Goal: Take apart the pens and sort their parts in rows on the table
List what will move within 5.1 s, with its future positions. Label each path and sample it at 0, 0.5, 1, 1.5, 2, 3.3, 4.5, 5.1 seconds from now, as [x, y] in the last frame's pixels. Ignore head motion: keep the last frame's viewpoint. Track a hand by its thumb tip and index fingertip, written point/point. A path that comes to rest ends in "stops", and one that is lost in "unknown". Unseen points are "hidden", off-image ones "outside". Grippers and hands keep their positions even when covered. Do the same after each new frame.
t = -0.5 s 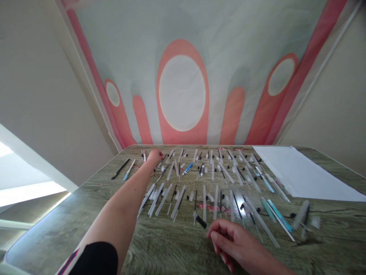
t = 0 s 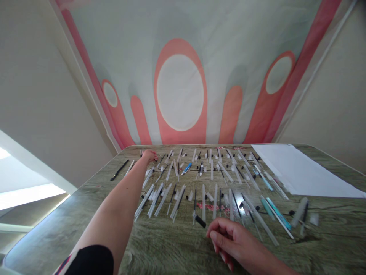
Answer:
clear pen with black grip: [203, 224] [203, 224] [209, 204] [156, 152] [157, 159] hidden [154, 163] [154, 163]
white pen with blue tip: [130, 167] [130, 167] [130, 167] [130, 167] [130, 167] [150, 167] [242, 204] [209, 219]
right hand: [209, 233]/[211, 240] [209, 235]/[212, 242] [216, 219]/[210, 218] [208, 232]/[207, 237] [208, 235]/[208, 241] [211, 230]/[206, 230] [241, 200]/[233, 203] [216, 226]/[208, 232]

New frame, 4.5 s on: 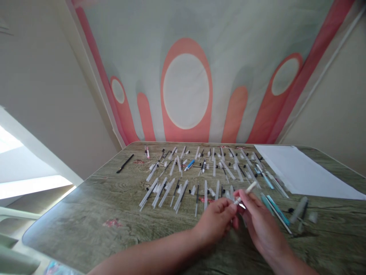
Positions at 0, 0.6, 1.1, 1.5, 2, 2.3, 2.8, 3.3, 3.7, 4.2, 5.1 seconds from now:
white pen with blue tip: [244, 195] [213, 206] [214, 217] [213, 216] [215, 215] [217, 215] [219, 216] [218, 211] [216, 210] [217, 210] [218, 207]
left hand: [237, 205]/[238, 214] [206, 189]/[208, 191] [205, 189]/[210, 195] [204, 190]/[210, 194] [204, 189]/[210, 192] [205, 190]/[211, 192] [206, 190]/[211, 192] [208, 193]/[209, 195] [205, 189]/[209, 191] [204, 187]/[206, 186] [198, 149]/[195, 147]
right hand: [242, 193]/[235, 196] [219, 214]/[210, 220] [218, 220]/[213, 234] [213, 225]/[218, 232] [220, 209]/[214, 220] [221, 210]/[215, 220] [217, 215]/[219, 223] [218, 212]/[217, 220] [217, 214]/[217, 222] [217, 214]/[218, 223] [218, 210]/[220, 218]

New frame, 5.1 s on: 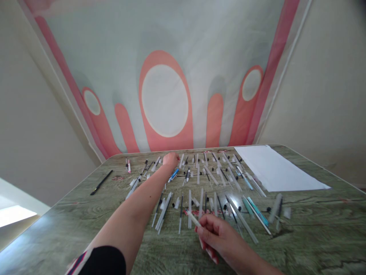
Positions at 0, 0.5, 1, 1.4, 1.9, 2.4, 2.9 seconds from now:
white pen with blue tip: [198, 224] [206, 213] [201, 219] [203, 228] [205, 236] [200, 236] [199, 221]
left hand: [181, 159]/[179, 157] [189, 174]/[191, 173] [189, 195]/[195, 196] [186, 191]/[190, 194] [198, 205]/[200, 211] [204, 215]/[204, 220] [201, 212]/[204, 218]
right hand: [197, 228]/[201, 236] [207, 212]/[202, 218] [203, 219]/[199, 225] [201, 222]/[196, 227] [202, 222]/[196, 223] [201, 225]/[200, 233] [196, 233]/[197, 248]

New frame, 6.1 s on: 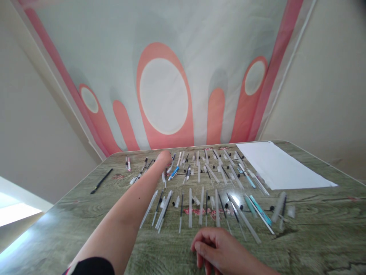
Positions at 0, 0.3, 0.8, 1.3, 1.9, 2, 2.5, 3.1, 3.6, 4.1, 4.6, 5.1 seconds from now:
pink and white pen: [129, 164] [129, 164] [129, 164] [129, 164] [129, 164] [129, 164] [129, 164] [129, 164] [127, 162] [144, 156] [214, 217] [195, 227]
left hand: [174, 158]/[172, 156] [174, 159]/[172, 157] [176, 160]/[174, 158] [178, 155]/[176, 153] [179, 152]/[177, 150] [176, 151]/[174, 150] [171, 159]/[170, 157] [159, 159]/[157, 157] [132, 166]/[128, 166] [142, 165]/[145, 169] [215, 237]/[212, 225] [182, 207]/[184, 206]
right hand: [196, 248]/[193, 254] [196, 249]/[193, 255] [195, 250]/[192, 255] [195, 249]/[193, 255] [196, 250]/[193, 256] [196, 250]/[193, 256] [196, 250]/[192, 255] [194, 250]/[193, 256] [193, 249]/[193, 256] [195, 234]/[193, 239] [215, 208]/[208, 203] [200, 231]/[196, 242]

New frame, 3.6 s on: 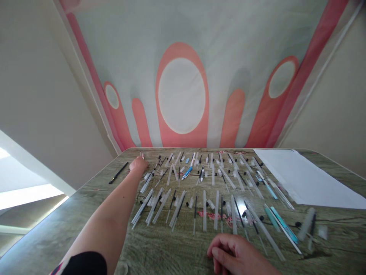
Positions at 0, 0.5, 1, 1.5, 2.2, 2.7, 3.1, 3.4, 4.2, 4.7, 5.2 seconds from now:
pink and white pen: [142, 157] [161, 153] [238, 225] [216, 232] [223, 232] [226, 235] [228, 237] [227, 238] [222, 232] stops
left hand: [147, 161]/[143, 161] [160, 161]/[161, 165] [239, 244]/[233, 231] [203, 208]/[203, 207] [207, 227]/[213, 219] [208, 231]/[213, 221] [207, 231]/[208, 227] [205, 229]/[201, 231] [206, 221]/[208, 222] [205, 220]/[208, 216] [209, 228]/[210, 210]
right hand: [211, 252]/[210, 259] [215, 237]/[211, 242] [239, 214]/[228, 207] [222, 235]/[215, 245] [230, 228]/[230, 249] [232, 229]/[236, 254] [232, 229]/[238, 259] [231, 231]/[239, 259] [226, 228]/[233, 251] [225, 230]/[230, 254] [225, 229]/[230, 253]

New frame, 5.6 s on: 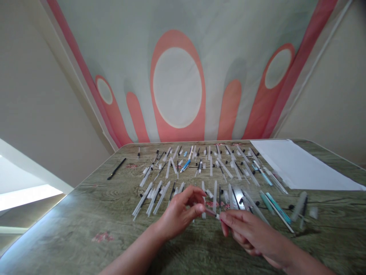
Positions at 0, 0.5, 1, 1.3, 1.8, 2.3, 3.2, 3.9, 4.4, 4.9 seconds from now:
left hand: [205, 209]/[205, 199] [203, 203]/[204, 204] [207, 210]/[205, 202] [204, 203]/[202, 202] [203, 201]/[197, 214] [201, 201]/[200, 196] [214, 212]/[215, 208] [194, 189]/[197, 188] [216, 216]/[218, 216] [219, 217]/[220, 218]
right hand: [222, 212]/[226, 234] [222, 214]/[224, 231] [222, 211]/[224, 226] [222, 212]/[223, 226] [220, 216]/[219, 221] [221, 214]/[220, 221] [221, 210]/[218, 217] [219, 220]/[219, 231] [222, 211]/[216, 211] [219, 214]/[217, 213]

